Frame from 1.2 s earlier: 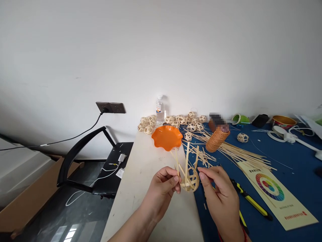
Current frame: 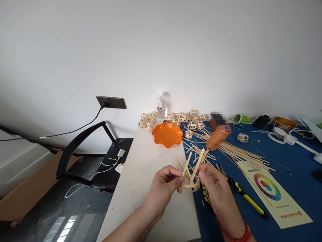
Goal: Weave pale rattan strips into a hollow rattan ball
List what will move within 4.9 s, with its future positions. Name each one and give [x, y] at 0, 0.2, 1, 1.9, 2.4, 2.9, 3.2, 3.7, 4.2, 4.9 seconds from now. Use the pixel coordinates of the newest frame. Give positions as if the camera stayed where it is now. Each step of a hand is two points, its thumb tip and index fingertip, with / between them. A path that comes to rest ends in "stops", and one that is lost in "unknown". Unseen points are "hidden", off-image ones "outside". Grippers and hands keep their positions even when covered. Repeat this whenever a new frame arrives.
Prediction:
left hand: [187, 177]/[183, 178] [188, 178]/[184, 179] [193, 184]/[190, 179] [190, 178]/[186, 183] [191, 179]/[189, 184] [193, 180]/[191, 182] [193, 181]/[190, 182] [193, 182]/[190, 186] stops
right hand: [198, 169]/[195, 176] [195, 169]/[197, 175] [193, 169]/[197, 176] [189, 172]/[198, 179] [189, 172]/[199, 178] [191, 174]/[195, 180] [192, 177]/[192, 179] [191, 180]/[196, 187] [190, 179]/[191, 184] [191, 178]/[191, 184]

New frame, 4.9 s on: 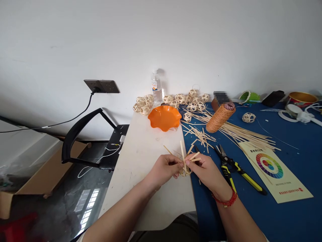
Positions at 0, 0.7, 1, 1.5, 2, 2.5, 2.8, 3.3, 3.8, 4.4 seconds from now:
right hand: [186, 161]/[186, 166] [188, 161]/[186, 164] [188, 161]/[184, 163] [189, 161]/[187, 166] [188, 162]/[186, 166] [186, 163]/[186, 165] [188, 163]/[187, 165] [192, 155]/[187, 158] [189, 160]/[188, 157] [188, 163]/[186, 154]

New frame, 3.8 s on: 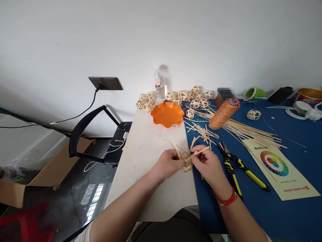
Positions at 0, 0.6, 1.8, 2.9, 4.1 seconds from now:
partly woven pale rattan ball: [187, 162] [186, 161] [189, 154] [191, 157] [190, 160]
left hand: [187, 163]/[184, 164] [185, 163]/[187, 162] [187, 162]/[187, 168] [188, 163]/[185, 169] [190, 168]/[186, 172]
right hand: [192, 156]/[191, 152] [191, 158]/[189, 150] [200, 150]/[200, 149] [202, 166]/[203, 166] [201, 166]/[199, 173]

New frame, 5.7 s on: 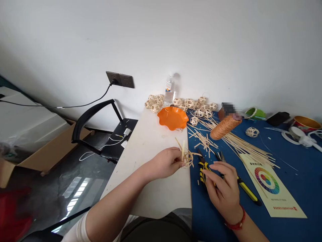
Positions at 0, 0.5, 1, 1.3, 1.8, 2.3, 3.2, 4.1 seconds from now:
partly woven pale rattan ball: [187, 159] [193, 169] [192, 170] [192, 171] [194, 174] [194, 189] [192, 205] [203, 173]
left hand: [185, 164]/[180, 167] [186, 168]/[182, 170] [186, 169]/[182, 171] [187, 169]/[183, 170] [186, 172]/[181, 173] [189, 185]/[179, 183] [186, 192]/[182, 192] [191, 177]/[190, 180]
right hand: [209, 176]/[203, 172] [202, 177]/[202, 162] [204, 174]/[201, 167] [203, 173]/[201, 170] [209, 175]/[203, 172] [209, 182]/[208, 194] [206, 200]/[202, 210] [218, 181]/[217, 178]

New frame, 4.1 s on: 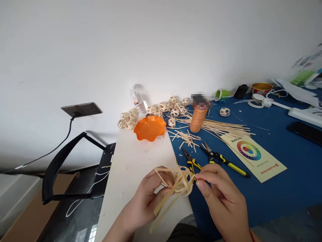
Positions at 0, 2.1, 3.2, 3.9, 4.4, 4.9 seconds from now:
partly woven pale rattan ball: [183, 182] [185, 175] [184, 179] [183, 179] [185, 175] [190, 173]
right hand: [199, 183]/[196, 182] [193, 172]/[201, 174] [195, 176]/[190, 174] [190, 176]/[191, 178] [193, 177]/[194, 175] [200, 178]/[200, 173]

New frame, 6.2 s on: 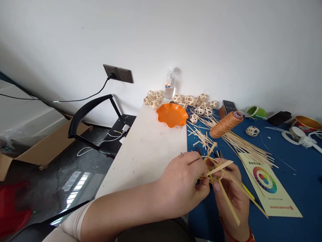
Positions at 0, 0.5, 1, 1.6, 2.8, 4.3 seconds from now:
partly woven pale rattan ball: [212, 170] [210, 169] [207, 165] [204, 162] [202, 158] [200, 163]
left hand: [204, 177]/[207, 180] [205, 175]/[207, 178] [202, 168]/[198, 169] [207, 166]/[196, 165] [206, 163]/[195, 163] [201, 164]/[196, 164]
right hand: [217, 181]/[212, 173] [217, 177]/[215, 171] [214, 173]/[213, 169] [207, 166]/[209, 166] [204, 160]/[207, 161] [201, 162]/[198, 166]

